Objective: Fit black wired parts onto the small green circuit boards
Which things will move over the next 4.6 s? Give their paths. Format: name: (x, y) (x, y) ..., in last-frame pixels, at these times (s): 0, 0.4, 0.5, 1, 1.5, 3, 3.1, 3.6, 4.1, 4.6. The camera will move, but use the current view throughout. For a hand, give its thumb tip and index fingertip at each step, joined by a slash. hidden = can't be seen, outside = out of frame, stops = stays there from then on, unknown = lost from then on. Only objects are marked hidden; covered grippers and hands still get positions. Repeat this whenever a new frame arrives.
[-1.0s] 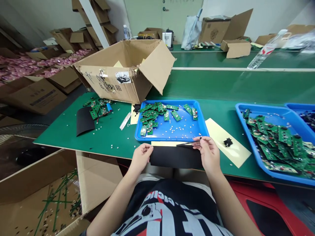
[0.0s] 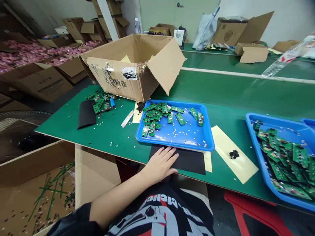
thin black tape strip: (230, 165) (259, 175) (246, 170) (219, 164) (203, 149) (195, 121) (195, 121) (195, 121) (190, 116) (194, 132)
small green circuit board: hidden hidden hidden hidden (154, 116) (187, 126) stops
left hand: (177, 173)/(178, 158) (153, 123)/(154, 121) (152, 119)/(151, 117) (156, 120)/(157, 116) (160, 122)/(159, 117) (189, 121)/(189, 117) (189, 120)/(189, 117) (189, 120)/(189, 118) (187, 117)/(186, 117) (190, 118)/(190, 118)

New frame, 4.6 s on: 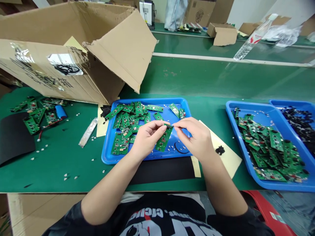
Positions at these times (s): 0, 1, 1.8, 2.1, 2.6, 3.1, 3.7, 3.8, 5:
thin black tape strip: (177, 146) (177, 131) (179, 143) (182, 145) (183, 145) (176, 135) (185, 133) (185, 132) (180, 135)
small green circuit board: (164, 138) (165, 131) (165, 131) (165, 133) (167, 136) (166, 132) (165, 134) (165, 134) (162, 131)
left hand: (169, 127)/(169, 126) (173, 135)/(168, 128) (164, 133)/(166, 129) (166, 134)/(166, 130) (166, 137)/(168, 134) (170, 141)/(167, 128) (165, 128)/(173, 125) (167, 127)/(173, 127) (162, 125)/(167, 120)
right hand: (178, 127)/(172, 129) (178, 132)/(173, 116) (170, 134)/(166, 129) (169, 136)/(168, 132) (169, 136)/(167, 130) (171, 137)/(169, 135) (176, 128)/(169, 130) (177, 128)/(170, 129) (168, 132)/(169, 135)

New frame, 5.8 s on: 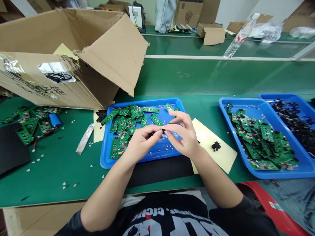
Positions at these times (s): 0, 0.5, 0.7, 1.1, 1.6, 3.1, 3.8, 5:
thin black tape strip: (170, 133) (172, 132) (167, 134) (168, 137) (172, 141) (173, 131) hidden (257, 180)
left hand: (163, 132)/(167, 133) (163, 135)/(168, 127) (159, 133)/(164, 126) (160, 133)/(165, 127) (163, 137)/(167, 133) (163, 134)/(166, 124) (163, 133)/(164, 128) (279, 136)/(288, 121)
right hand: (167, 131)/(162, 129) (176, 123)/(170, 121) (165, 131)/(162, 131) (165, 134)/(163, 128) (168, 137)/(167, 135) (168, 130)/(165, 133) (178, 120)/(175, 124) (265, 178)/(262, 174)

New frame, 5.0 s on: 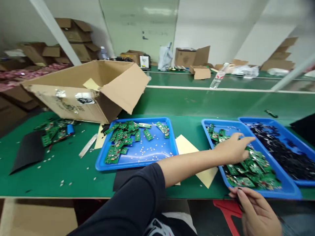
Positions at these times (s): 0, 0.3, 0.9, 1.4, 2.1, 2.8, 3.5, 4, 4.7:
thin black tape strip: (231, 195) (212, 176) (162, 139) (155, 139) (154, 141) (157, 141) (156, 142) (156, 142) (156, 137)
small green circuit board: (148, 134) (148, 134) (144, 126) (145, 144) (147, 142) (151, 147) (147, 146) (147, 149) (149, 144)
left hand: (246, 152)/(251, 139) (151, 128)/(151, 127) (145, 133)/(146, 128) (149, 142)/(152, 138) (150, 139)/(150, 137) (153, 142)/(153, 139) (151, 138)/(149, 140) (153, 140)/(150, 144) (153, 149)/(154, 140)
right hand: (236, 191)/(238, 189) (209, 175)/(214, 173) (163, 135)/(161, 132) (153, 138)/(151, 136) (157, 139)/(154, 141) (156, 140)/(153, 142) (154, 141)/(152, 142) (157, 141)/(153, 144) (183, 133)/(183, 124)

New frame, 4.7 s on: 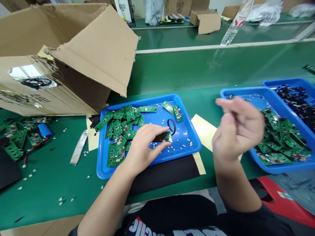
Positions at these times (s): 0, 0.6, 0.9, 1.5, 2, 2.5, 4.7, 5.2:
thin black tape strip: (172, 127) (172, 142) (173, 141) (172, 142) (179, 136) (176, 134) (178, 140) (169, 137)
small green circuit board: (162, 138) (165, 136) (166, 136) (168, 141) (169, 133) (170, 136) (165, 140) (166, 135)
left hand: (170, 144)/(170, 132) (162, 139)/(169, 137) (164, 138)/(167, 135) (171, 146)/(170, 138) (169, 139)/(172, 123) (168, 134)/(171, 121) (168, 144)/(170, 130) (162, 138)/(169, 134)
right hand: (223, 117)/(229, 101) (172, 139)/(169, 136) (171, 141)/(169, 135) (171, 144)/(172, 141) (174, 134)/(172, 138) (174, 131)/(171, 133) unknown

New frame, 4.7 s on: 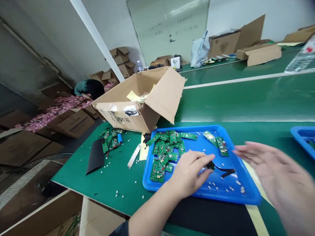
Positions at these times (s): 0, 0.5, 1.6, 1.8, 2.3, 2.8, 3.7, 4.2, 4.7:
thin black tape strip: (224, 171) (214, 164) (215, 165) (215, 165) (216, 162) hidden hidden hidden hidden
small green circuit board: (209, 166) (211, 162) (214, 166) (214, 164) (214, 170) (210, 166) (225, 179) outside hidden
left hand: (212, 172)/(214, 158) (206, 163)/(215, 161) (212, 169)/(216, 160) (215, 172)/(217, 155) (211, 166)/(216, 157) (206, 157)/(203, 146) (217, 167)/(218, 154) (192, 150)/(192, 145) (178, 138)/(170, 138)

